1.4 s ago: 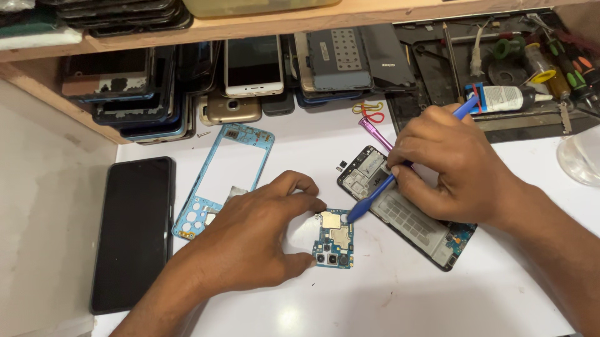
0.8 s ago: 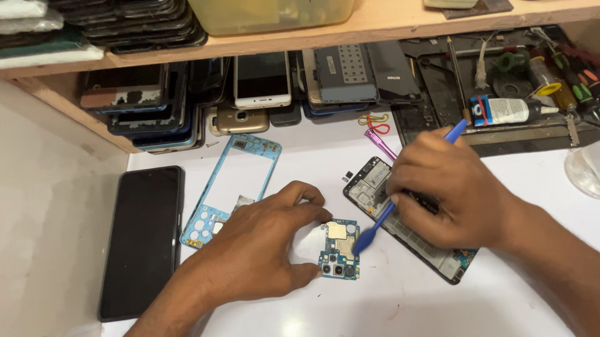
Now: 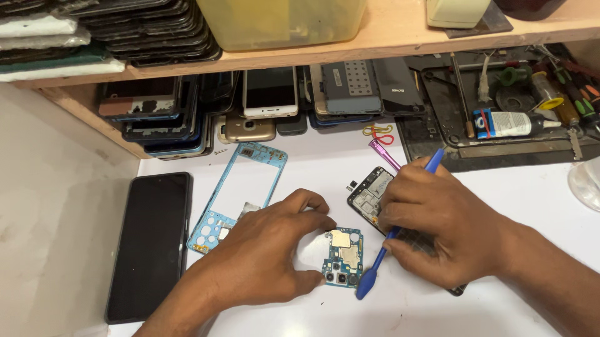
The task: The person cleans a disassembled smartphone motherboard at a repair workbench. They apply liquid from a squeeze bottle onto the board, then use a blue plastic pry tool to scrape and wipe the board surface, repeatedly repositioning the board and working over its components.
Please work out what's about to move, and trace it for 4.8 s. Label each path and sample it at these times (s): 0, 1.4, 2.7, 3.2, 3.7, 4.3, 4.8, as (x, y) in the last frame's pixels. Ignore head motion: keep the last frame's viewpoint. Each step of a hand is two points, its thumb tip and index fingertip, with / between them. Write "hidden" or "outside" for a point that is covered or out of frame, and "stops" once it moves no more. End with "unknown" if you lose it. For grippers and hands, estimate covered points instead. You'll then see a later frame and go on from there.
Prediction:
blue plastic brush tool: (399, 225) (394, 208) (396, 203) (392, 207) (398, 195) (408, 186) (405, 185)
left hand: (315, 284)/(328, 230) (314, 284)/(328, 231) (333, 239)/(328, 238) (333, 240)/(327, 235) (322, 299)/(325, 232) stops
right hand: (393, 247)/(388, 230) (375, 230)/(376, 216) (372, 223)/(375, 212) (373, 229)/(375, 217) (379, 214)/(382, 204) (385, 204)/(390, 193) (379, 205)/(385, 193)

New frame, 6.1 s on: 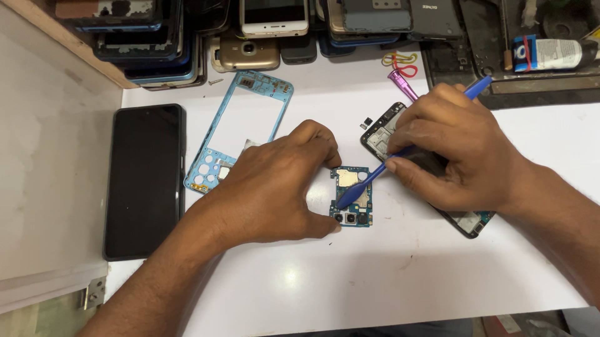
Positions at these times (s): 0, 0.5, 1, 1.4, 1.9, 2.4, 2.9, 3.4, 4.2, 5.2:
blue plastic brush tool: (412, 144) (413, 144) (420, 145) (442, 120) (443, 115) (443, 119) (430, 145) (422, 154) (429, 137) (417, 141)
right hand: (393, 165)/(398, 150) (393, 167)/(395, 152) (399, 169)/(406, 154) (402, 138)/(421, 131) (401, 126)/(426, 124) (405, 130)/(426, 128) (393, 161)/(413, 156) (392, 170)/(409, 166) (394, 152)/(411, 144) (384, 183)/(396, 152)

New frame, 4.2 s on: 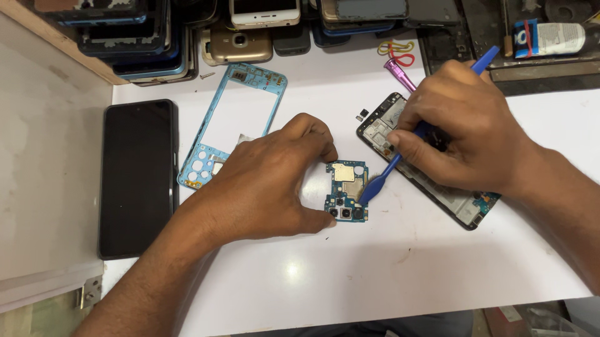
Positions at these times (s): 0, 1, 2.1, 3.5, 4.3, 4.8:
smartphone motherboard: (347, 191) (348, 191) (348, 192) (347, 192) (350, 178) (332, 137)
blue plastic brush tool: (426, 127) (414, 132) (429, 110) (427, 130) (451, 84) (454, 83)
left hand: (321, 229)/(330, 159) (320, 231)/(329, 160) (322, 229)/(328, 159) (325, 231)/(330, 156) (328, 214)/(328, 148) (303, 163)/(315, 108)
right hand: (390, 143)/(408, 135) (380, 176)/(392, 143) (388, 140)/(407, 117) (403, 170)/(409, 148) (419, 96)/(439, 90) (422, 91)/(442, 89)

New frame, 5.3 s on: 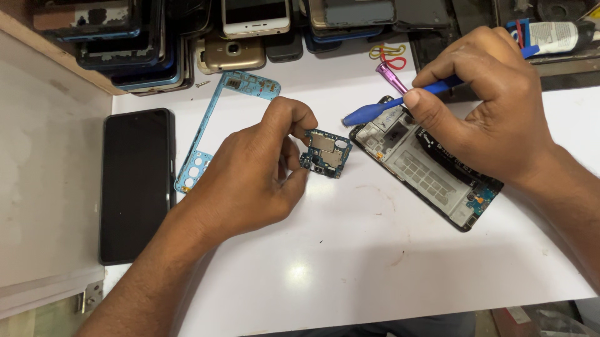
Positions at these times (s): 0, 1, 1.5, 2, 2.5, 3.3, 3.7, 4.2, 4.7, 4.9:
smartphone motherboard: (326, 154) (343, 172) (339, 175) (340, 179) (337, 188) stops
blue plastic brush tool: (440, 87) (440, 85) (439, 85) (438, 86) (433, 92) (450, 84) (426, 106) (407, 133) (406, 135) (421, 120)
left hand: (296, 171)/(305, 127) (304, 199)/(312, 192) (320, 213)/(333, 153) (329, 222)/(338, 133) (331, 226)/(337, 138) (322, 223)/(322, 158) (320, 220)/(324, 157) (328, 223)/(330, 161) stops
right hand: (409, 97)/(428, 93) (410, 95)/(428, 92) (410, 94)/(430, 91) (410, 93)/(429, 92) (403, 105)/(418, 90) (417, 100)/(433, 83) (396, 135)/(408, 113) (382, 167)/(390, 145) (381, 171)/(389, 146) (390, 155)/(400, 129)

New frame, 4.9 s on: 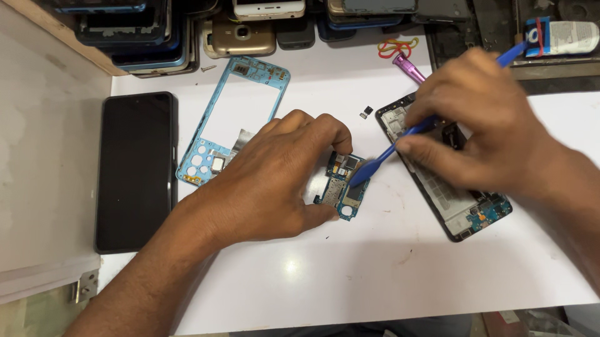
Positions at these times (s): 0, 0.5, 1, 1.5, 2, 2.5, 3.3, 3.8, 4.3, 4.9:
smartphone motherboard: (344, 185) (346, 186) (345, 186) (344, 185) (345, 186) (335, 174) (327, 182) (331, 194) (336, 197) (341, 168)
blue plastic brush tool: (436, 116) (428, 130) (437, 119) (446, 108) (415, 146) (429, 128) (424, 130) (424, 130) (427, 130) (451, 100)
left hand: (336, 216)/(342, 154) (338, 218)/(342, 154) (339, 217)/(343, 154) (338, 218)/(341, 156) (343, 219)/(341, 155) (330, 210)/(323, 150) (325, 221)/(330, 154) (321, 221)/(342, 180) (332, 223)/(346, 181) (343, 198)/(349, 144)
right hand: (401, 151)/(413, 125) (403, 167)/(412, 141) (409, 154)/(418, 129) (413, 144)/(425, 118) (386, 188)/(396, 160) (398, 165)/(409, 139) (395, 167)/(402, 142) (396, 165)/(406, 142) (401, 161)/(411, 142) (424, 118)/(439, 104)

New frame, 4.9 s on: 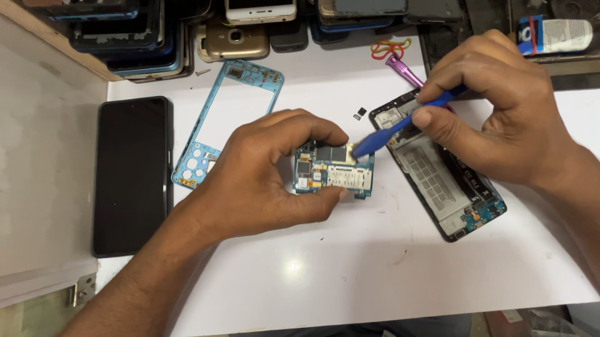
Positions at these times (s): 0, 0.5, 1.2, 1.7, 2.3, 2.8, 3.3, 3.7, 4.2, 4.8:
smartphone motherboard: (334, 169) (321, 141) (331, 145) (312, 132) (324, 141) (329, 146) (319, 138) (317, 136) (314, 134) (311, 132)
blue plastic brush tool: (442, 100) (436, 95) (405, 122) (449, 88) (407, 115) (402, 117) (434, 89) (437, 88) (438, 94) (433, 95)
left hand: (337, 200)/(341, 145) (331, 162)/(321, 113) (340, 166)/(328, 120) (324, 150)/(308, 102) (335, 161)/(321, 115) (339, 166)/(326, 122) (329, 157)/(315, 111) (328, 154)/(314, 108) (326, 156)/(310, 107) (325, 153)/(308, 104)
right hand: (416, 118)/(430, 104) (410, 102)/(424, 95) (384, 131)/(399, 118) (421, 104)/(439, 91) (388, 123)/(393, 114) (382, 125)/(387, 116) (416, 92)/(421, 90) (420, 95)/(425, 86) (420, 103)/(427, 97) (412, 103)/(422, 96)

